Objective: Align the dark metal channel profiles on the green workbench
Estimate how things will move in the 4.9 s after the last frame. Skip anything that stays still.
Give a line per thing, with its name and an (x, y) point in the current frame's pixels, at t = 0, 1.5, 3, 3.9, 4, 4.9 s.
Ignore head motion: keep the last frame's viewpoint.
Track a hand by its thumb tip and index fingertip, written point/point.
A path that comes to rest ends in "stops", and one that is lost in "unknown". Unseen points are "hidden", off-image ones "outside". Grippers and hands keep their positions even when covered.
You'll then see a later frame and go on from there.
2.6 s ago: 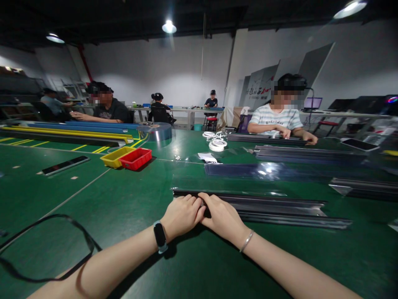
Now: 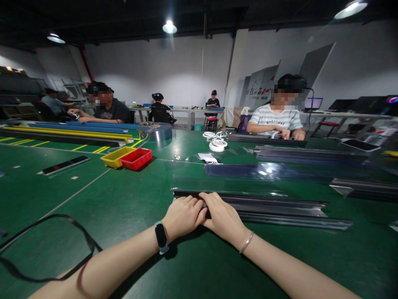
dark metal channel profile: (253, 209) (250, 209) (243, 208) stops
right hand: (203, 215)/(200, 197) (205, 214)/(202, 197) (205, 215)/(208, 210) stops

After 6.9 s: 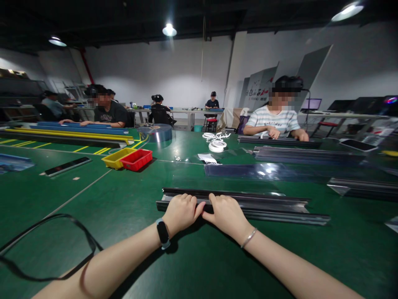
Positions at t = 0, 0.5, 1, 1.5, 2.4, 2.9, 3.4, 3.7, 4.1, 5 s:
right hand: (204, 209)/(213, 204) (202, 214)/(205, 210) (202, 214)/(204, 210) (203, 213)/(202, 205) (202, 210)/(201, 199) (202, 210)/(201, 200) (202, 211)/(201, 203) (202, 211)/(202, 206) (202, 212)/(202, 204) (202, 211)/(205, 206)

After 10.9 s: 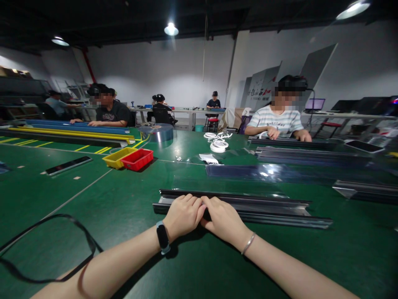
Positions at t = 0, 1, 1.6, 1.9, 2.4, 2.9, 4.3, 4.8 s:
right hand: (204, 217)/(203, 203) (204, 216)/(202, 198) (206, 214)/(202, 199) (208, 214)/(203, 203) (208, 213)/(204, 207) (208, 212)/(208, 208) stops

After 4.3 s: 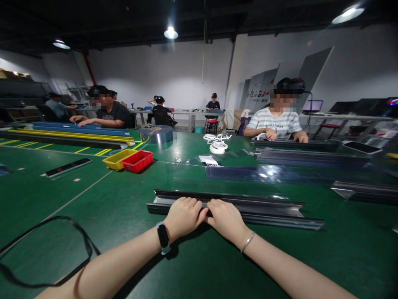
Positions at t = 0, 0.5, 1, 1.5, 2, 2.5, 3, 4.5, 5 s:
right hand: (206, 214)/(210, 213) (206, 215)/(209, 212) (206, 214)/(209, 213) (206, 214)/(209, 213) (206, 214)/(209, 213) (203, 215)/(209, 215) (205, 216)/(210, 214) (205, 218)/(205, 210) (205, 218)/(205, 205)

